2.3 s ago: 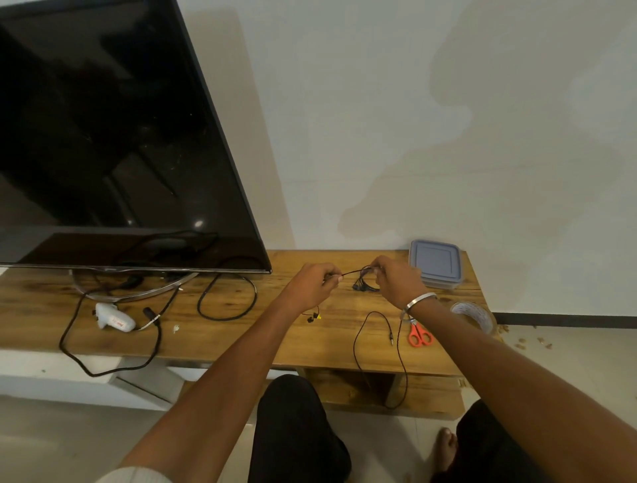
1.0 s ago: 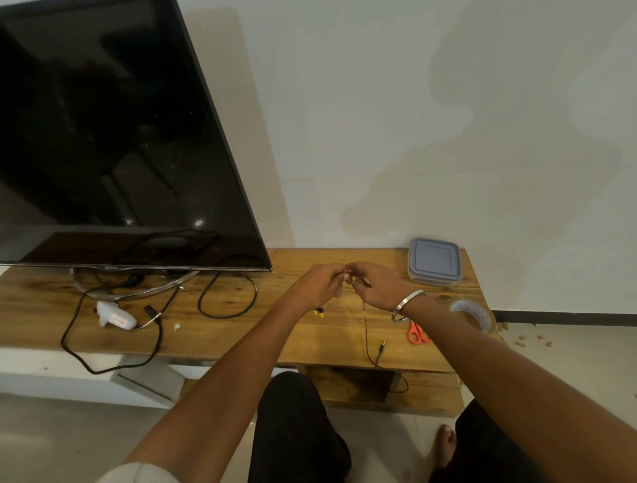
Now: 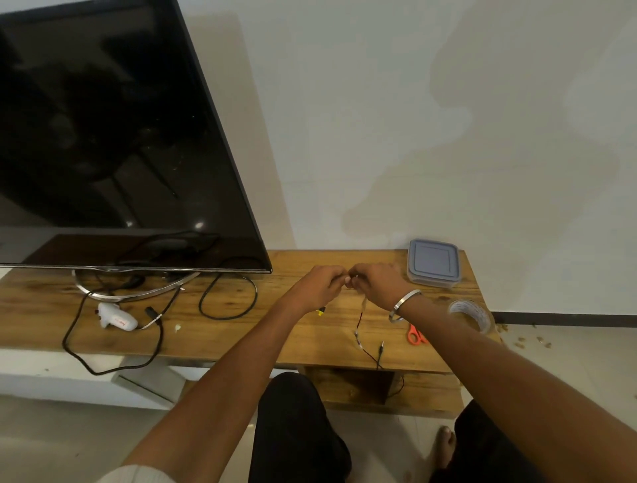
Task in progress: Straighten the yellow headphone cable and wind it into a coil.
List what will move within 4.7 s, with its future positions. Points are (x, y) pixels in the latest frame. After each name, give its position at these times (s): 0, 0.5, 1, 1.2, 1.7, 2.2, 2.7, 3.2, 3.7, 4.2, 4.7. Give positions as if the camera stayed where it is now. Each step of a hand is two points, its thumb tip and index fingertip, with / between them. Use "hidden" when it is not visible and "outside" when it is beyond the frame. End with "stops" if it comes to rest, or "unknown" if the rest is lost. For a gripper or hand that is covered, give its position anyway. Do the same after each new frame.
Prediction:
black headphone cable with yellow earbuds: (349, 276) (350, 277) (348, 275) (351, 274) (351, 274) (344, 267) (343, 291) (342, 300) (345, 298) (346, 300) (340, 288)
left hand: (346, 277)/(348, 286) (343, 278)/(347, 290) (341, 281)/(343, 293) (339, 286)/(340, 298) (345, 275)/(353, 290) (341, 247)/(355, 256) (348, 265)/(358, 275) (341, 286)/(346, 294) (345, 300)/(350, 309) (349, 305)/(355, 317) (348, 267)/(350, 279)
right hand: (355, 273)/(350, 277) (364, 275)/(358, 273) (362, 268)/(357, 276) (370, 263)/(364, 268) (381, 267)/(374, 272) (353, 289)/(348, 301) (346, 308)/(342, 298) (354, 306)/(355, 309) (357, 295)/(353, 295) (353, 290)/(349, 288) (365, 280)/(351, 282)

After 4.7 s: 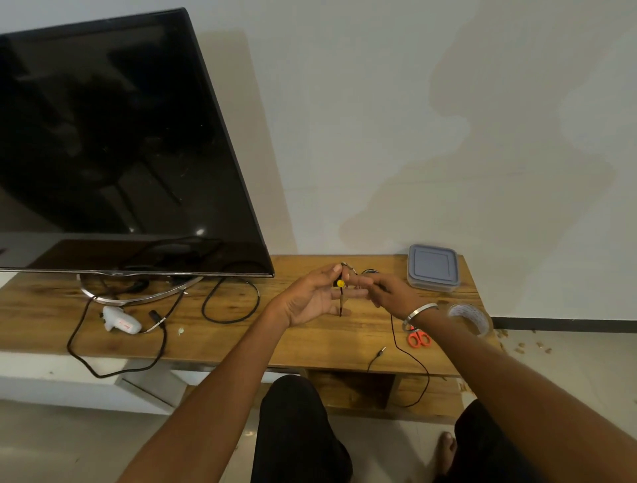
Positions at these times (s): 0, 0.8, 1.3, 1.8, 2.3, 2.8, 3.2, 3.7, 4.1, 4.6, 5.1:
black headphone cable with yellow earbuds: (341, 290) (342, 290) (342, 295) (348, 298) (350, 308) (352, 284) (347, 282) (340, 290) (345, 302) (348, 312) (351, 293)
left hand: (350, 269)/(351, 281) (351, 270)/(361, 277) (344, 292)/(348, 295) (349, 302)/(356, 312) (358, 300)/(364, 316) (353, 262)/(364, 273) (352, 262)/(366, 272) (347, 291)/(353, 298) (347, 302)/(357, 316) (356, 298)/(365, 316) (351, 270)/(362, 280)
right hand: (365, 283)/(353, 285) (346, 304)/(342, 315) (352, 296)/(351, 308) (357, 288)/(356, 296) (359, 287)/(361, 291) (363, 288)/(352, 290) (347, 301)/(351, 320) (349, 306)/(350, 321) (356, 289)/(356, 299) (362, 286)/(356, 291) (365, 292)/(351, 288)

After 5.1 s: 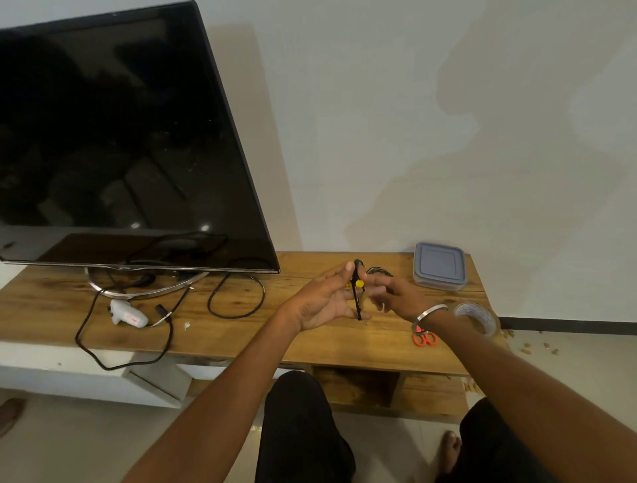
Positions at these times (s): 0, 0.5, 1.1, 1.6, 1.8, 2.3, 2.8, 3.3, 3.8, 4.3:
black headphone cable with yellow earbuds: (357, 290) (345, 273) (344, 272) (349, 275) (352, 273) (349, 275) (350, 277) (354, 278) (351, 283) (338, 285)
left hand: (358, 266)/(370, 277) (332, 247)/(347, 255) (339, 246)/(352, 253) (344, 248)/(359, 259) (349, 249)/(362, 260) (346, 253)/(360, 263) (352, 258)/(363, 273) (357, 265)/(362, 284) (353, 267)/(355, 286) (337, 269)/(333, 289)
right hand: (371, 290)/(357, 286) (348, 294)/(346, 280) (342, 303)/(336, 281) (344, 304)/(342, 286) (344, 299)/(344, 285) (338, 298)/(345, 288) (339, 298)/(345, 291) (347, 292)/(349, 288) (350, 293)/(347, 293) (354, 301)/(341, 292)

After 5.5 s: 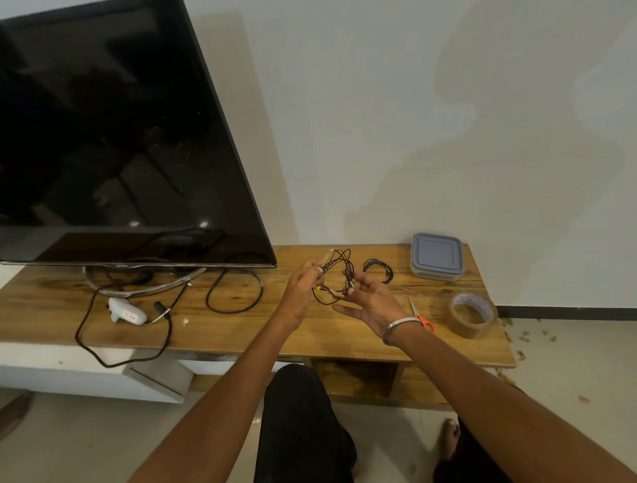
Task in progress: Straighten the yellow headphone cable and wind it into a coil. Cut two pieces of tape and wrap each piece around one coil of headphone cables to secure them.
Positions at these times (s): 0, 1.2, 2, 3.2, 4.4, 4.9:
black headphone cable with yellow earbuds: (333, 277) (335, 287) (328, 298) stops
roll of brown tape: (471, 315) (471, 315) (471, 315) (475, 311) (424, 290) (388, 311)
left hand: (320, 268)/(317, 281) (316, 275)/(323, 279) (312, 292)/(314, 287) (407, 299)/(407, 288) (402, 288)/(400, 267) (376, 298)/(384, 282)
right hand: (344, 294)/(341, 276) (349, 287)/(347, 286) (343, 297)/(343, 292) (439, 302)/(435, 290) (435, 304)/(433, 296) (398, 325)/(393, 312)

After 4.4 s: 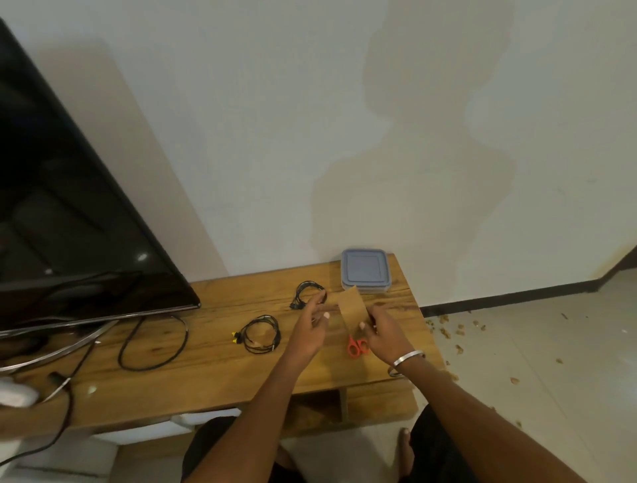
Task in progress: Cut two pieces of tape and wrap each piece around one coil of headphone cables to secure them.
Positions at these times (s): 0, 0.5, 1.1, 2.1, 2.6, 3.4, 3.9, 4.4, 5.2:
roll of brown tape: (352, 310) (319, 338) (319, 350) (325, 361) stops
left hand: (328, 312)/(325, 291) (302, 328)/(308, 310) (300, 337)/(303, 323) (304, 331)/(312, 324) (311, 331)/(312, 323) (319, 338)/(325, 334) (316, 337)/(325, 331) stops
right hand: (362, 324)/(360, 316) (328, 352)/(323, 339) (330, 363)/(324, 355) (316, 336)/(321, 319) (318, 327)/(316, 328) (321, 324)/(318, 327) (319, 319)/(317, 320) stops

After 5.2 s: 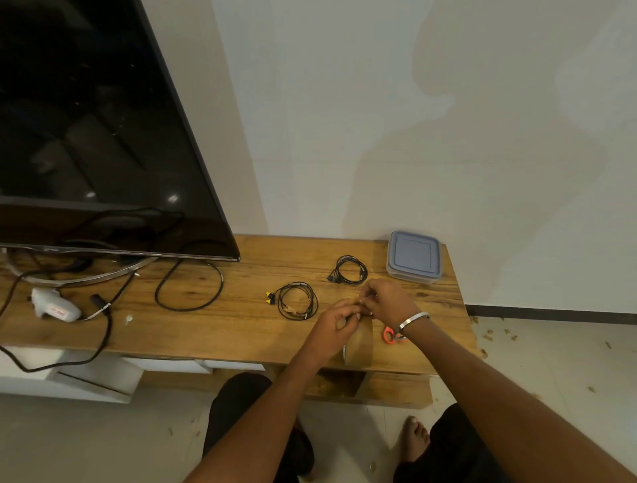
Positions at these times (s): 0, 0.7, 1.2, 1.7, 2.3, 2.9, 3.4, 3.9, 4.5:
orange-handled scissors: (390, 334) (390, 334) (390, 334) (391, 320) (390, 323) (390, 311) (404, 328) (402, 322) (402, 319)
left hand: (358, 314)/(370, 311) (360, 318)/(370, 308) (361, 315)/(371, 302) (352, 303)/(362, 292) (360, 307)/(366, 286) (362, 311)/(368, 296) (361, 312)/(366, 298) (368, 320)/(374, 304) (372, 324)/(379, 307)
right hand: (363, 297)/(363, 298) (369, 295)/(367, 296) (395, 313)/(400, 308) (393, 326)/(405, 323) (394, 329)/(393, 339) (391, 329)/(395, 332) (400, 347)/(411, 342) (402, 338)/(413, 331) (406, 335)/(415, 330)

